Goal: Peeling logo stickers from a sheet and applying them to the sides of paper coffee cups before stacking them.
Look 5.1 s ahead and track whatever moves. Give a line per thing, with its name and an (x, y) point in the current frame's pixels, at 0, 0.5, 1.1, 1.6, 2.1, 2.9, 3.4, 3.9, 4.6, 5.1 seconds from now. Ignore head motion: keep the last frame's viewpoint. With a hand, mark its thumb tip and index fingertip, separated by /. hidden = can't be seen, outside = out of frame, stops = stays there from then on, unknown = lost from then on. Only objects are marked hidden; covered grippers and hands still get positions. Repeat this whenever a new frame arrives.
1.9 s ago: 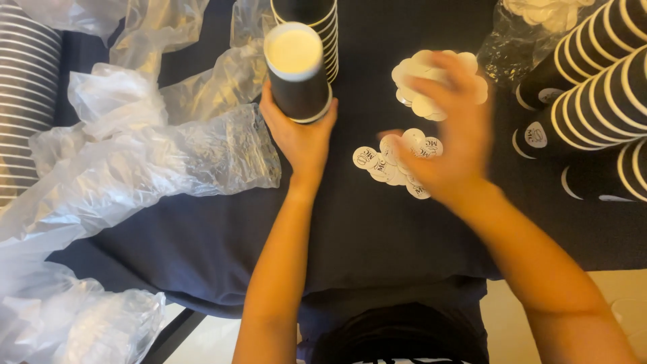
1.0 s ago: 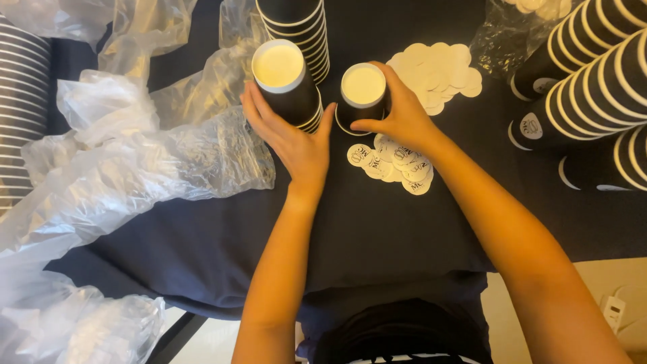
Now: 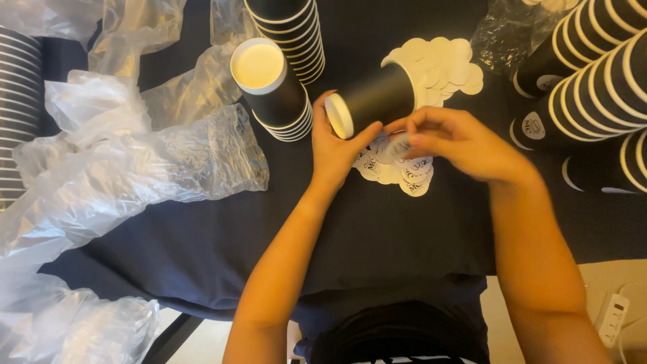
black paper cup: (370, 102) (366, 99) (350, 93) stops
round white logo sticker: (398, 147) (394, 120) (400, 107) (381, 127) (410, 118) (402, 136) (376, 129) stops
left hand: (381, 125)/(337, 91) (384, 136)/(353, 96) (371, 137)/(314, 82) (384, 139)/(373, 121) (385, 159)/(388, 136) (395, 149)/(382, 130) (381, 138)/(378, 125) (385, 147)/(383, 137) stops
right hand: (408, 139)/(408, 140) (404, 118)/(407, 113) (411, 117)/(414, 108) (386, 144)/(392, 126) (417, 116)/(414, 101) (409, 124)/(404, 132) (388, 137)/(385, 130) (389, 145)/(389, 136) stops

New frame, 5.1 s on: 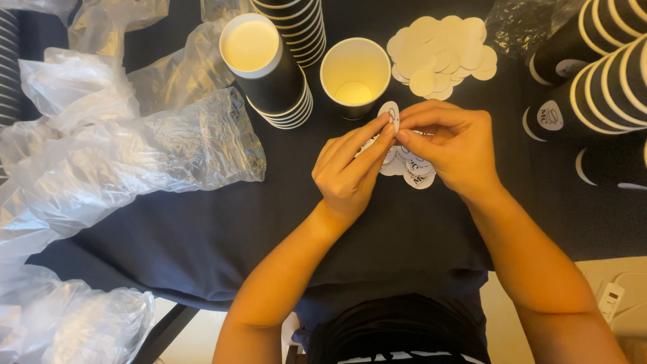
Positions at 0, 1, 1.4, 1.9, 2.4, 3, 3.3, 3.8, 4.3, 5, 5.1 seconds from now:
left hand: (393, 134)/(396, 126) (394, 135)/(395, 125) (394, 135)/(397, 126) (392, 135)/(395, 125) (394, 134)/(398, 125) (407, 138)/(400, 123) (400, 131)/(398, 118) stops

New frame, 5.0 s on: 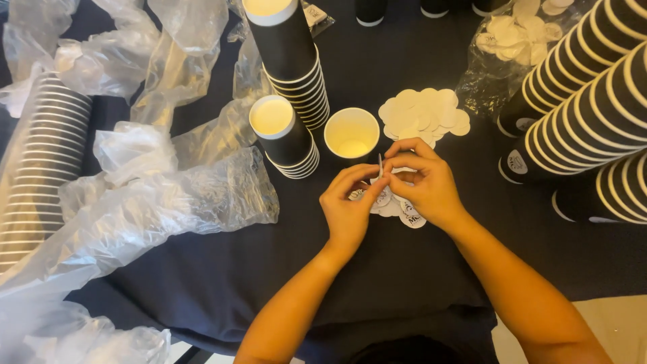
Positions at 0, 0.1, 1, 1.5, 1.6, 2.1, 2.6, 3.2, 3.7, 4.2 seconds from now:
black paper cup: (352, 136) (352, 136) (352, 136) (350, 141) (353, 140) (360, 165) (367, 183) (361, 178) (353, 177) (353, 168)
round white logo sticker: (381, 166) (383, 166) (377, 171) (395, 157) (393, 160) (396, 166) (404, 156) (410, 137) (390, 140) (411, 145)
left hand: (388, 176)/(379, 168) (386, 176)/(381, 170) (371, 174)/(368, 180) (372, 163)/(315, 133) (375, 161)/(318, 129) (368, 170)/(361, 145) (376, 211)/(363, 153) (379, 208)/(365, 148) (355, 205)/(365, 143) (349, 171)/(352, 147)
right hand: (383, 177)/(385, 172) (382, 177)/(384, 172) (388, 175)/(386, 171) (403, 155)/(403, 154) (400, 156)/(399, 157) (402, 162)/(400, 162) (404, 157)/(407, 155) (414, 142)/(427, 118) (406, 149)/(412, 137) (419, 149)/(421, 151)

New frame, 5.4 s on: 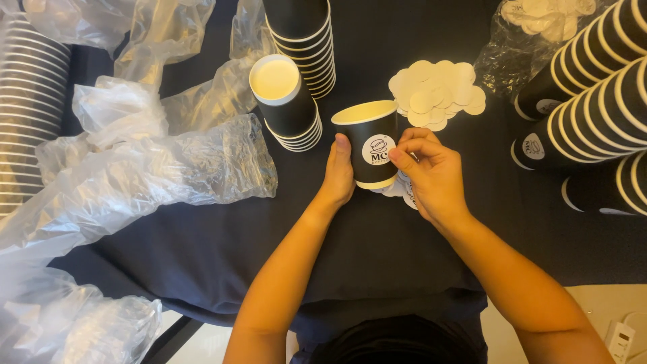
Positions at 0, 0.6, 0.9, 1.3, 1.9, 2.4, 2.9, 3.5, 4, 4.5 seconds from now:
short stack of black paper cups: (287, 108) (287, 108) (287, 108) (287, 108) (287, 108) (287, 108) (287, 108) (349, 126) (358, 139) (305, 110)
black paper cup: (369, 145) (385, 154) (384, 153) (389, 149) outside outside hidden hidden hidden hidden
black paper cup: (282, 95) (282, 95) (282, 95) (282, 95) (282, 95) (282, 95) (282, 95) (353, 111) (420, 139) (374, 113)
round white logo sticker: (378, 150) (395, 165) (398, 164) (397, 168) outside hidden hidden hidden hidden hidden
left hand: (342, 131)/(377, 121) (361, 141)/(382, 128) (368, 144)/(379, 126) (359, 150)/(371, 116) (415, 171)/(419, 154) (526, 192)/(551, 159) (372, 135)/(376, 117) (366, 135)/(318, 107) (378, 165)/(338, 99) (351, 130)/(316, 120)
right hand: (391, 151)/(395, 156) (408, 147)/(420, 112) (421, 143)/(419, 105) (378, 181)/(427, 106) outside outside (392, 158)/(392, 123) (357, 173)/(388, 100) (375, 173)/(422, 100) (370, 145)/(398, 91)

